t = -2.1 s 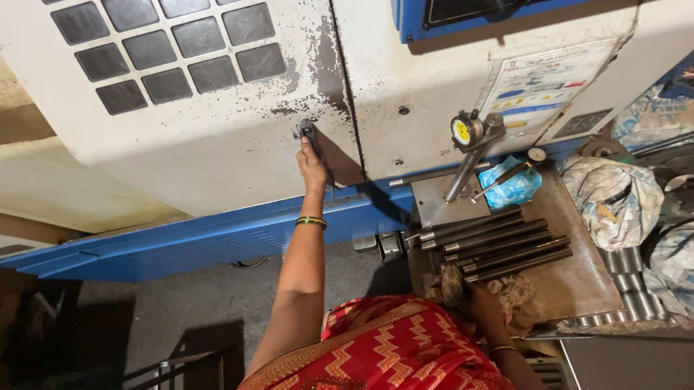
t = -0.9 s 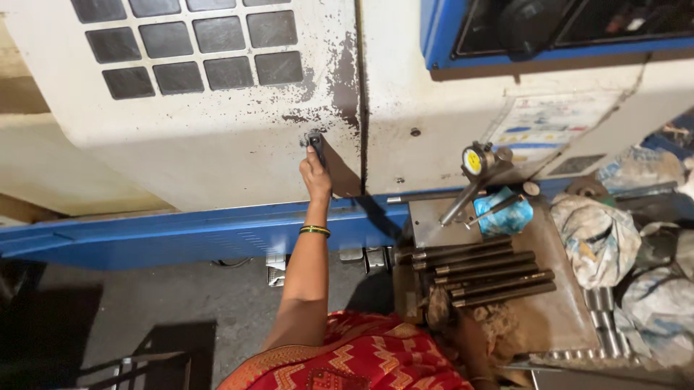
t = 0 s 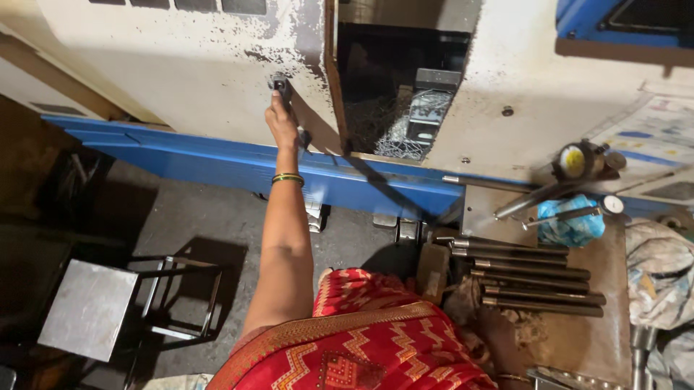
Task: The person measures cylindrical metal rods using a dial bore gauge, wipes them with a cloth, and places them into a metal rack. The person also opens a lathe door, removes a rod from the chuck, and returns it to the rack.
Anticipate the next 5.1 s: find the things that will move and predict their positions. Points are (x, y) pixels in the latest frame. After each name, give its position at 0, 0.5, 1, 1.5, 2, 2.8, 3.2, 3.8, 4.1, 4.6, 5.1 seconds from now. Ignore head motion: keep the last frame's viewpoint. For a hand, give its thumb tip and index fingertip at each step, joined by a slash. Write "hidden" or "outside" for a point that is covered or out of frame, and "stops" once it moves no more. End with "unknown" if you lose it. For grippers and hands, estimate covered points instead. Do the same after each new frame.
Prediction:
white sliding lathe door with grid window: (179, 38) (115, 33) (86, 21) (84, 21) (81, 22) (81, 23) (80, 18) (102, 21) (133, 52) (175, 96) (194, 102)
dark metal rod with shiny machined ends: hidden outside outside outside (344, 8) (388, 3) outside (384, 56) (443, 129) (503, 296) (494, 323)
left hand: (271, 83)/(292, 106) (211, 83)/(236, 102) (193, 111)/(215, 127) (189, 118)/(211, 139) (185, 120)/(206, 140) (185, 115)/(206, 137) (183, 111)/(205, 134) (173, 114)/(195, 132) (155, 110)/(183, 115) (136, 93)/(161, 83) (139, 87)/(169, 82)
right hand: (466, 315)/(475, 310) (373, 172)/(374, 166) outside/(359, 4) (397, 28)/(394, 34) (368, 10)/(371, 13) outside (374, 5)/outside (379, 77)/(387, 60) (424, 147)/(434, 134) (487, 292)/(506, 298) (477, 308)/(499, 313)

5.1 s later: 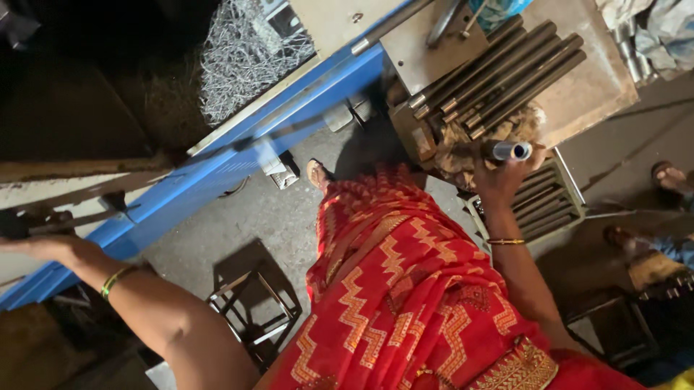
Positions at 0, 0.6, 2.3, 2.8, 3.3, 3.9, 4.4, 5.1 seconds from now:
white sliding lathe door with grid window: (49, 200) (0, 200) hidden (39, 195) outside outside outside outside
dark metal rod with shiny machined ends: (501, 152) (503, 56) (512, 127) stops
dark hollow metal rod: hidden hidden hidden (501, 84) (433, 132) (239, 110) (121, 4) outside
left hand: outside outside/(22, 200) unknown
right hand: (477, 148)/(499, 138) (485, 68)/(509, 44) (531, 11)/outside (485, 78)/(512, 56) (428, 116)/(445, 111) (252, 97)/(254, 79) outside outside

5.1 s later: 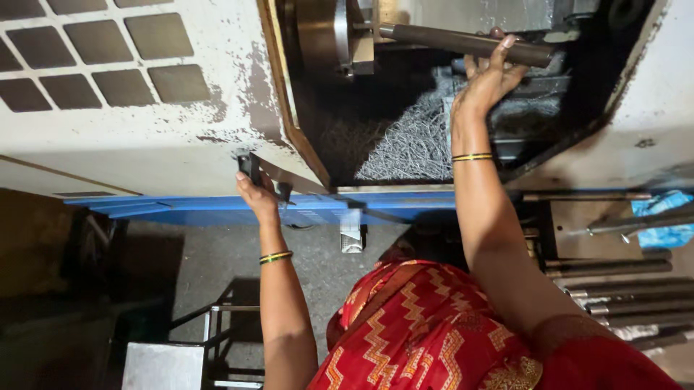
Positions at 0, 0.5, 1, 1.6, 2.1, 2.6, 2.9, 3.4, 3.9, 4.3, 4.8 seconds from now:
white sliding lathe door with grid window: (103, 108) (101, 108) (102, 108) (102, 108) (105, 110) (182, 94) (163, 96) (119, 114) (105, 132) (102, 138) (109, 156)
dark hollow metal rod: (466, 43) (448, 39) (424, 27) (401, 31) (388, 32) (385, 32) (379, 35) (389, 40) (387, 30) stops
left hand: (230, 167)/(251, 167) (232, 171)/(251, 176) (232, 177)/(252, 188) (232, 178)/(254, 190) (229, 182)/(252, 189) (209, 184)/(236, 172) (210, 193)/(239, 186) (227, 200)/(252, 204) (229, 217)/(242, 203) (235, 238)/(236, 226) (234, 246)/(239, 237)
right hand: (515, 32)/(519, 32) (510, 18)/(494, 22) outside/(445, 2) (413, 51)/(449, 7) (391, 61)/(414, 13) (392, 26)/(397, 4) (397, 19)/(394, 33) (418, 13)/(407, 25) outside outside outside

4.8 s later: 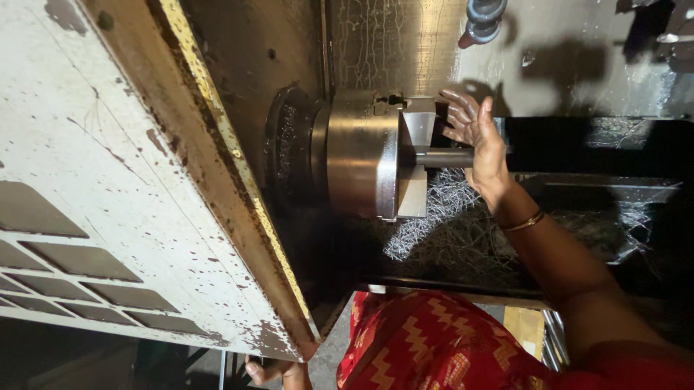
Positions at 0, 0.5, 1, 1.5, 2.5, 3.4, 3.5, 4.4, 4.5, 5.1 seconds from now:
white sliding lathe door with grid window: (108, 265) (106, 266) (100, 255) (65, 323) (284, 352) (472, 358) (479, 367) outside outside outside
left hand: (249, 363)/(254, 341) (247, 359)/(258, 339) (249, 330)/(267, 314) (244, 313)/(270, 297) (413, 314)/(423, 306) (533, 319)/(523, 296) (538, 324)/(528, 299) (553, 335)/(535, 316) (553, 336)/(538, 320) (538, 331)/(528, 322)
right hand: (495, 101)/(447, 92) (497, 102)/(448, 90) (508, 97)/(460, 72) (421, 265)/(398, 257) outside unknown

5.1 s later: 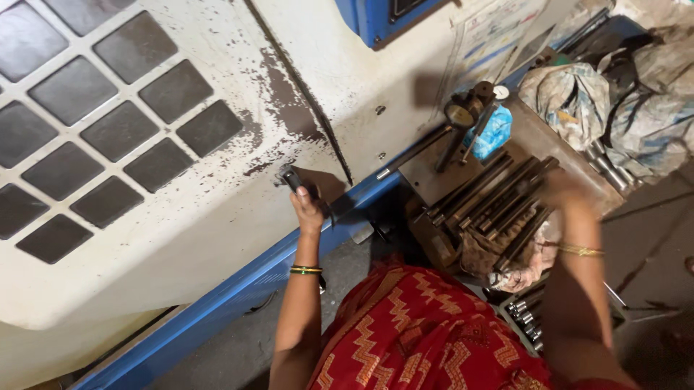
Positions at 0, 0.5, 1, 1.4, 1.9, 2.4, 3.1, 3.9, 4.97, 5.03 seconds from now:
white sliding lathe door with grid window: (136, 195) (163, 192) (203, 186) (195, 193) (171, 190) (121, 202) stops
dark metal rod with shiny machined ends: (523, 238) (523, 238) (523, 238) (533, 231) (552, 234) (496, 246) (327, 312) (320, 336) (314, 341) (312, 342)
stained white cloth: (483, 251) (483, 251) (483, 251) (483, 251) (483, 251) (483, 251) (507, 250) (496, 235) (435, 195) (434, 200)
left hand: (300, 185)/(312, 190) (289, 194)/(304, 194) (289, 195)/(302, 194) (285, 196)/(300, 193) (292, 196)/(303, 187) (394, 288)/(388, 265) (336, 332)/(328, 342) (330, 353)/(327, 364) (327, 362)/(327, 380) (326, 364)/(325, 381)
right hand: (521, 189)/(537, 181) (475, 259)/(468, 240) (558, 201)/(568, 205) (528, 217)/(542, 223) (549, 221)/(550, 225) (487, 251)/(491, 246) (486, 280)/(513, 251) (504, 225)/(505, 216) (414, 196)/(409, 181) (406, 200)/(402, 187)

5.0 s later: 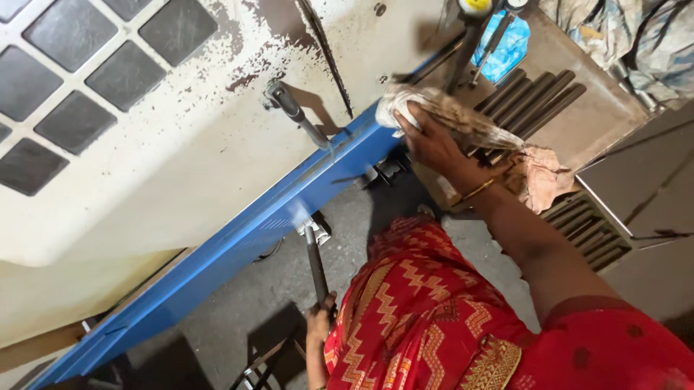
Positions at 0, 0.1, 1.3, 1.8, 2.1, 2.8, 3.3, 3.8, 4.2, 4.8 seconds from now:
dark metal rod with shiny machined ends: (319, 275) (317, 276) (323, 268) (321, 277) (320, 279) (321, 279) (315, 260) (318, 260) (314, 254) (372, 210)
stained white cloth: (439, 114) (438, 119) hidden (524, 139) (450, 123) (418, 65) (432, 65) stops
stained pink cloth: (539, 177) (539, 177) (539, 177) (539, 177) (539, 177) (539, 177) (539, 177) (524, 190) (496, 149) (358, 143)
left hand: (333, 294)/(334, 309) (332, 295)/(332, 310) (335, 284)/(332, 290) (334, 296)/(337, 305) (335, 295)/(339, 301) (327, 272)/(330, 279) (331, 272)/(330, 285) (329, 276)/(330, 283) (324, 273)/(325, 277) (387, 234)/(381, 233)

